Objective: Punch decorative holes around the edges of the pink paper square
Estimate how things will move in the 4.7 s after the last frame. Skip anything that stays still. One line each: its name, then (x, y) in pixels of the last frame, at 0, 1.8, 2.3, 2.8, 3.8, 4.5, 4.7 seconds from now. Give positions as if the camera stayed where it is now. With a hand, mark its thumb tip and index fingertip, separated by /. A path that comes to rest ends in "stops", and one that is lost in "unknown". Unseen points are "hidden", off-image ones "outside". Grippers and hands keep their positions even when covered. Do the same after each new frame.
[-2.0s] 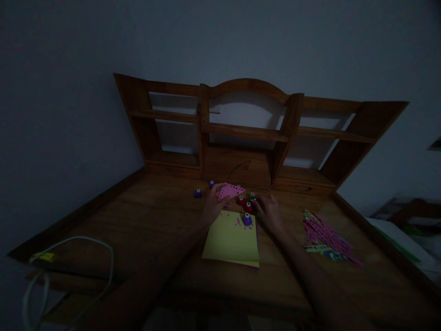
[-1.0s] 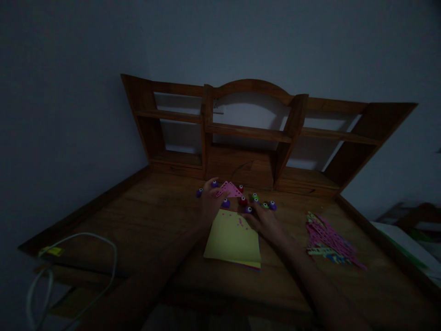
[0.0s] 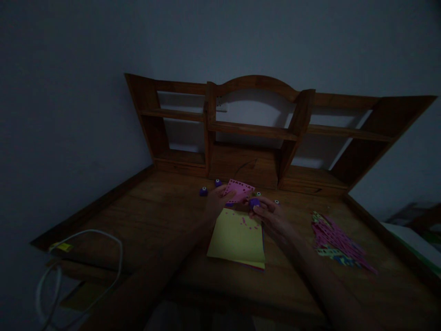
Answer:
pink paper square: (238, 191) (246, 196) (246, 197) (247, 200) (247, 202) (246, 197) (241, 191)
left hand: (236, 192)/(236, 189) (243, 198)/(243, 196) (244, 201)/(243, 198) (245, 203)/(244, 209) (258, 214)/(259, 204) (241, 194)/(240, 206) (237, 190)/(238, 200)
right hand: (254, 208)/(253, 201) (247, 214)/(247, 206) (247, 214)/(248, 209) (248, 213)/(247, 210) (249, 213)/(250, 209) (249, 208)/(249, 204) (247, 211)/(246, 204)

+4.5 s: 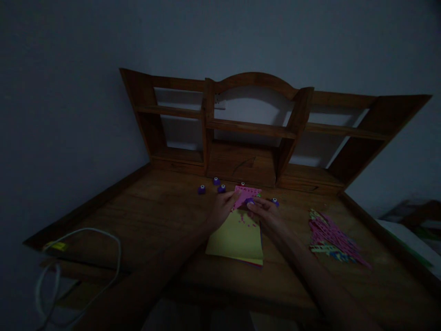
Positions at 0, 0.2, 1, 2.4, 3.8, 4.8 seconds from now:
left hand: (240, 192)/(238, 204) (235, 188)/(236, 198) (239, 190)/(240, 200) (245, 200)/(245, 199) (244, 199)/(244, 208) (242, 195)/(241, 199)
right hand: (248, 206)/(247, 202) (246, 208)/(244, 201) (244, 211)/(244, 202) (244, 211)/(244, 205) (245, 208)/(246, 211) (245, 206)/(247, 209)

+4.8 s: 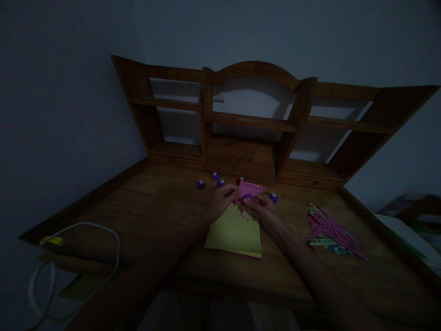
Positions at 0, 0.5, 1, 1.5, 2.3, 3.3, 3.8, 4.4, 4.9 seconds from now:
pink paper square: (249, 190) (237, 183) (237, 183) (238, 185) (242, 192) (247, 189) stops
purple craft punch: (247, 199) (248, 200) (253, 198) (245, 205) (244, 212) stops
left hand: (241, 190)/(241, 194) (229, 183)/(230, 188) (230, 184)/(231, 189) (230, 182)/(231, 188) (236, 186)/(235, 195) (235, 181)/(243, 179) (245, 193)/(245, 194) (242, 193)/(242, 194) (247, 199)/(246, 192)
right hand: (245, 201)/(247, 203) (251, 194)/(246, 197) (255, 192)/(248, 196) (241, 209)/(242, 206) (252, 196)/(256, 189) (257, 193)/(257, 194) (259, 190)/(260, 191) (260, 190)/(262, 189) (257, 192)/(259, 188)

